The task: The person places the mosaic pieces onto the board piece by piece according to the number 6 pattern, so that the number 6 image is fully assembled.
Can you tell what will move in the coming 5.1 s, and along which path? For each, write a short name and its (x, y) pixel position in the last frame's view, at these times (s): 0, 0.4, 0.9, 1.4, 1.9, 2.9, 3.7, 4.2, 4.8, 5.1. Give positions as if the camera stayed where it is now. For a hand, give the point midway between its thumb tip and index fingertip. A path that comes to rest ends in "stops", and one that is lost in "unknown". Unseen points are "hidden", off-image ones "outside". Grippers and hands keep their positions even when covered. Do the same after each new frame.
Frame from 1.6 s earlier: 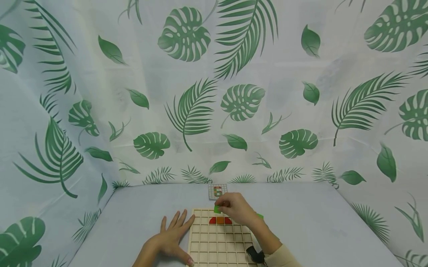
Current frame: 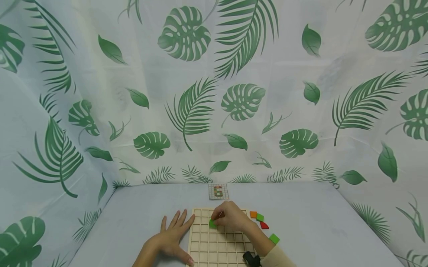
right hand: (220, 221) (219, 224) (219, 226) (219, 228) (219, 227) (243, 203) (254, 204) (257, 207) (258, 214) (258, 214)

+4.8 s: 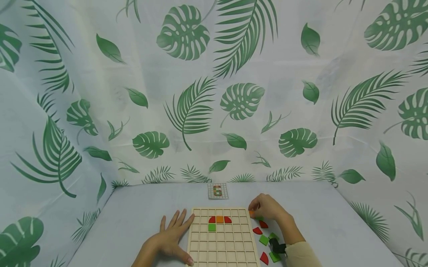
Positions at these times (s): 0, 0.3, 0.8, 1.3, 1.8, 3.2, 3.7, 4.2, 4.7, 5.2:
orange square tile: (252, 214) (252, 214) (251, 212) (247, 204) (240, 201) (223, 205) (214, 219) (212, 229) (212, 235) (212, 236)
right hand: (257, 213) (258, 214) (256, 212) (252, 205) (245, 201) (229, 207) (221, 220) (218, 229) (219, 235) (219, 237)

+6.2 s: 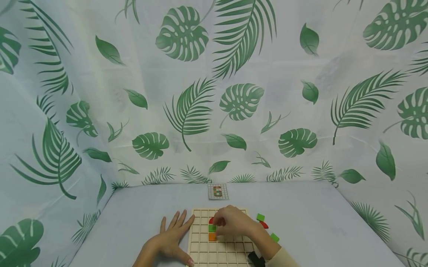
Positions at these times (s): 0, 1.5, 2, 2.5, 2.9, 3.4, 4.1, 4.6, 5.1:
green square tile: (260, 217) (260, 217) (260, 217) (260, 217) (260, 217) (259, 218) (256, 215) (252, 212) (242, 203)
right hand: (222, 230) (253, 204) (259, 205) (261, 208) (263, 212) (265, 218) (263, 216) (258, 211) (246, 204)

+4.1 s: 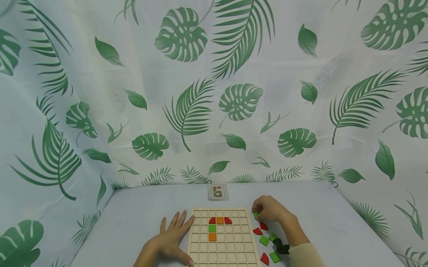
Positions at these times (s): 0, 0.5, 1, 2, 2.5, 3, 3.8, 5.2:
green square tile: (256, 215) (252, 212) (241, 203) (226, 213) (221, 221) (221, 228) (221, 236) (220, 237)
right hand: (262, 216) (257, 211) (246, 204) (231, 214) (228, 222) (227, 229) (228, 237) (228, 237)

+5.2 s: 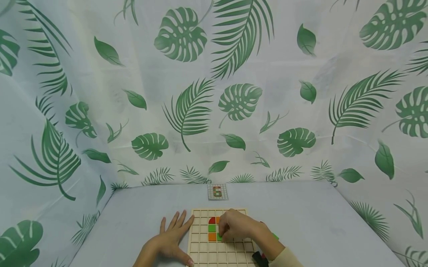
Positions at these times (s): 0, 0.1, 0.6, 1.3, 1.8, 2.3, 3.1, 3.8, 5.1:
red quarter-circle tile: (264, 259) (264, 259) (264, 259) (264, 259) (264, 259) (264, 259) (261, 253) (258, 244) (228, 223)
right hand: (228, 237) (227, 234) (234, 212) (247, 207) (255, 214) (268, 248) (270, 252) (265, 245) (233, 222)

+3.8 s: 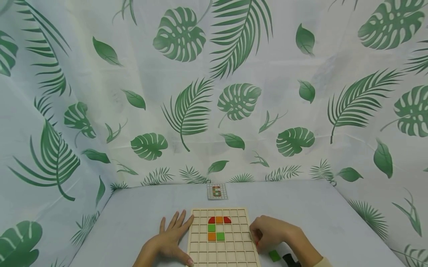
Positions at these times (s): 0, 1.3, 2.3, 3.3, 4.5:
red quarter-circle tile: (257, 243) (228, 223) (229, 235) stops
right hand: (265, 244) (233, 222) (233, 233) (233, 237) (248, 216)

